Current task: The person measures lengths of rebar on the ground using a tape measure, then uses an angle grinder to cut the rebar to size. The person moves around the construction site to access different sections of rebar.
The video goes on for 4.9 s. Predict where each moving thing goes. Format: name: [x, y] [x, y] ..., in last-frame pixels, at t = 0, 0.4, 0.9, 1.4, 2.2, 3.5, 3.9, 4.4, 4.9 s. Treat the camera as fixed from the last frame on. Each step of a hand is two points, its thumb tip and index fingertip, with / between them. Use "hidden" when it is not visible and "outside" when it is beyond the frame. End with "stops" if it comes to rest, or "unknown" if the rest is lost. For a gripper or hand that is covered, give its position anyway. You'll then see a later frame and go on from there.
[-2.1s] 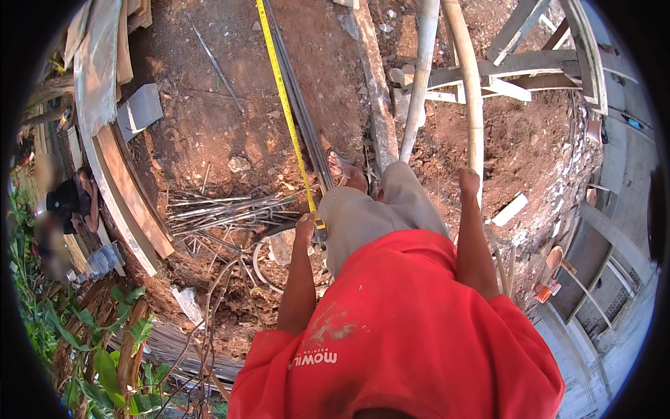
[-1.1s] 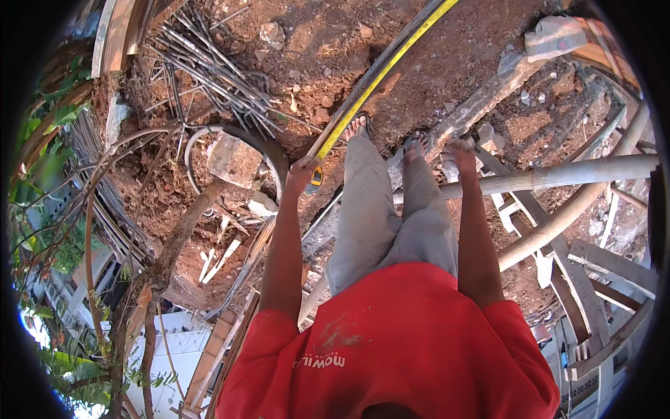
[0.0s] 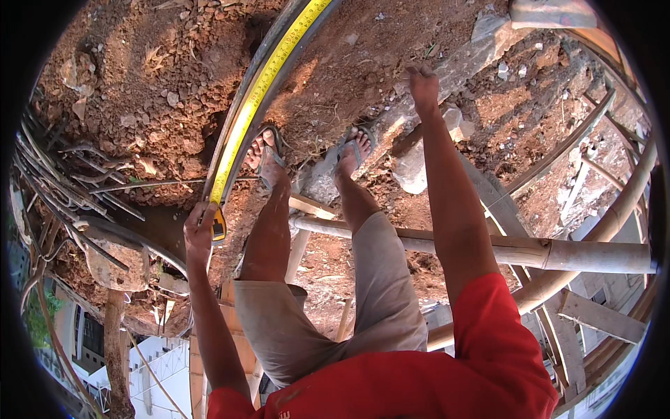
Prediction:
yellow tape measure: [218, 223] [219, 221] [230, 218] [234, 210] [234, 213] [224, 228] [222, 237] [219, 197] [292, 200]
left hand: [214, 206]/[216, 212] [217, 205]/[218, 210] [227, 198]/[225, 193] [227, 188]/[227, 182] [228, 189]/[230, 185] [222, 208]/[226, 204] [212, 214]/[214, 204] [210, 178]/[223, 159] [296, 156]/[324, 158]
right hand: [405, 66]/[405, 67] [380, 38]/[392, 42] [375, 87]/[375, 77] [278, 184]/[271, 172] [261, 170]/[259, 160] [222, 169]/[223, 158] [226, 174]/[229, 166] [233, 168]/[240, 158] [411, 97]/[425, 82]

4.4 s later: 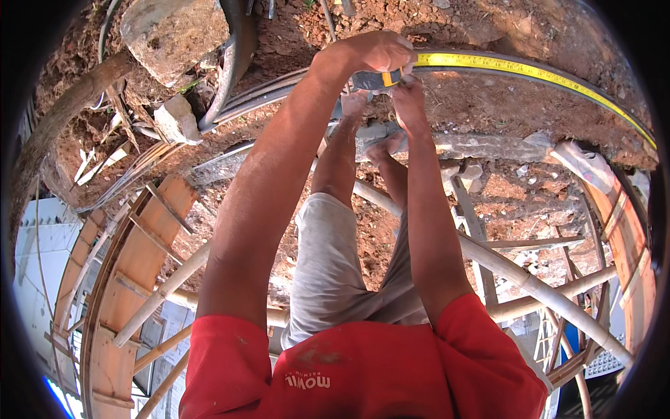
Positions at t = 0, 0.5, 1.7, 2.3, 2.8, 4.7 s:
yellow tape measure: [379, 79] [489, 140] [333, 181] [344, 196] [342, 196] [358, 206]
left hand: [407, 63]/[418, 65] [522, 130]/[516, 140] [383, 157]/[379, 151] [379, 177]/[372, 180] [376, 175]/[371, 179] [395, 183]/[389, 174]
right hand: [384, 72]/[382, 71] [524, 147]/[526, 147] [368, 64]/[366, 68] stops

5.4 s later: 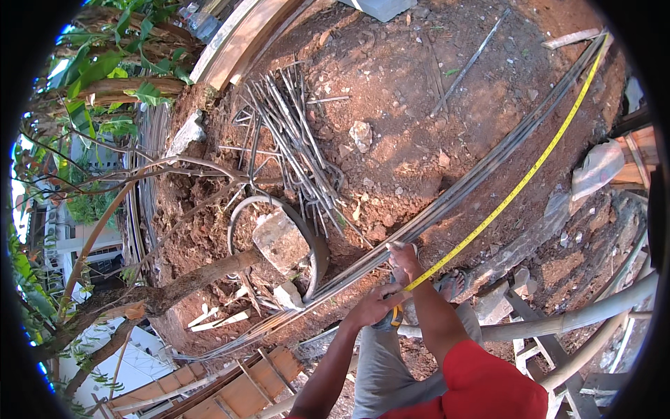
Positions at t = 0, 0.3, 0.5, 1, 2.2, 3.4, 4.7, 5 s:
yellow tape measure: [389, 317] [389, 318] [391, 318] [395, 314] [399, 315] [395, 315] [453, 279] [461, 274]
left hand: [405, 298]/[406, 298] [405, 296]/[407, 293] [407, 297]/[409, 294] [410, 294]/[414, 294] [417, 294]/[417, 296] [412, 292]/[416, 288] [448, 274]/[451, 266] [462, 267]/[457, 259]
right hand: [387, 246]/[385, 246] [388, 244]/[387, 244] [387, 246]/[387, 247] [388, 246]/[388, 245] [385, 248]/[388, 247] [387, 249]/[390, 247] [397, 231]/[401, 229] [398, 229]/[400, 227]

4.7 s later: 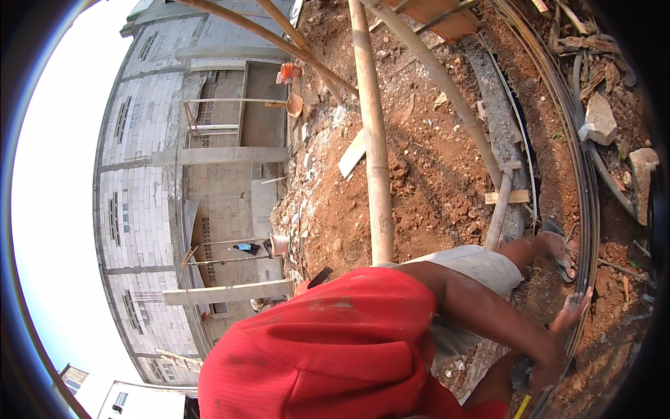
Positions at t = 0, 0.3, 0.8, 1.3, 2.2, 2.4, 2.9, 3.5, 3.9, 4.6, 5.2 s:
yellow tape measure: [522, 377] [520, 375] [531, 384] [523, 387] [517, 387] [516, 387] [518, 387] [518, 384] [519, 384] [514, 368] [512, 363]
left hand: [527, 386]/[531, 376] [522, 391]/[530, 375] [530, 399]/[537, 386] [526, 395]/[529, 387] [518, 397]/[521, 389] [518, 397]/[523, 388] [522, 398]/[524, 388] [522, 396]/[527, 388] [523, 394]/[526, 388] [523, 385]/[534, 375] [519, 381]/[520, 374]
right hand: [590, 292]/[588, 287] [590, 292]/[589, 286] [593, 296]/[591, 290] [588, 297]/[589, 288] [592, 294]/[590, 289] [592, 294]/[591, 288] [591, 294]/[589, 287] [588, 297]/[588, 290] [591, 291]/[587, 290] [583, 277]/[579, 274] [585, 257]/[585, 257]

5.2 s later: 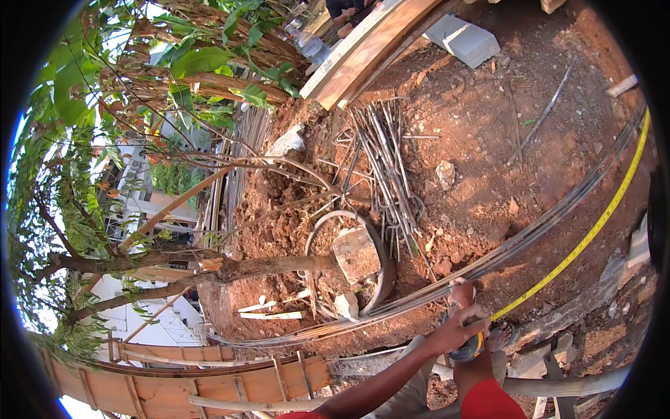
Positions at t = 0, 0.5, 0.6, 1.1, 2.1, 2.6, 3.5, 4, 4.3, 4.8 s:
yellow tape measure: [469, 346] [470, 348] [471, 348] [468, 345] [469, 341] [467, 343] [514, 369] [522, 405] [536, 397] [503, 418]
left hand: [487, 322]/[488, 324] [490, 324]/[490, 328] [490, 324]/[491, 327] [485, 321]/[487, 323] [486, 319]/[487, 319] [484, 319]/[485, 320] [545, 357]/[545, 358] [545, 412]/[547, 404] [555, 415]/[556, 404] outside/[524, 417]
right hand: [450, 283]/[453, 280] [453, 281]/[452, 279] [454, 281]/[454, 279] [453, 282]/[453, 279] [450, 281]/[452, 281] [450, 280]/[449, 285] [645, 233]/[638, 219] unknown

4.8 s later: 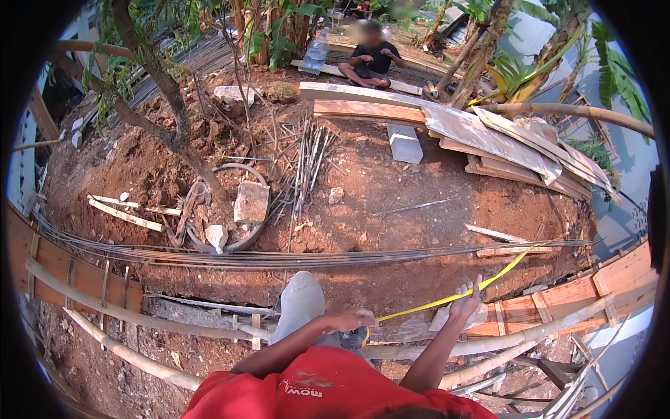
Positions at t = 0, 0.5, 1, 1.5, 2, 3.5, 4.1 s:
yellow tape measure: [355, 336] [348, 348] [335, 351] [346, 350] [292, 345] [305, 308] [284, 277]
left hand: [374, 324]/[375, 328] [363, 336]/[364, 335] [349, 336]/[350, 339] [360, 337]/[360, 337] [312, 329]/[311, 334] [313, 285]/[307, 294] [292, 263]/[293, 263]
right hand: [481, 283]/[476, 282] [458, 308]/[458, 310] [461, 290]/[460, 292] [454, 301]/[459, 298] [450, 291]/[446, 289] [327, 285]/[319, 290] [372, 303]/[369, 303]

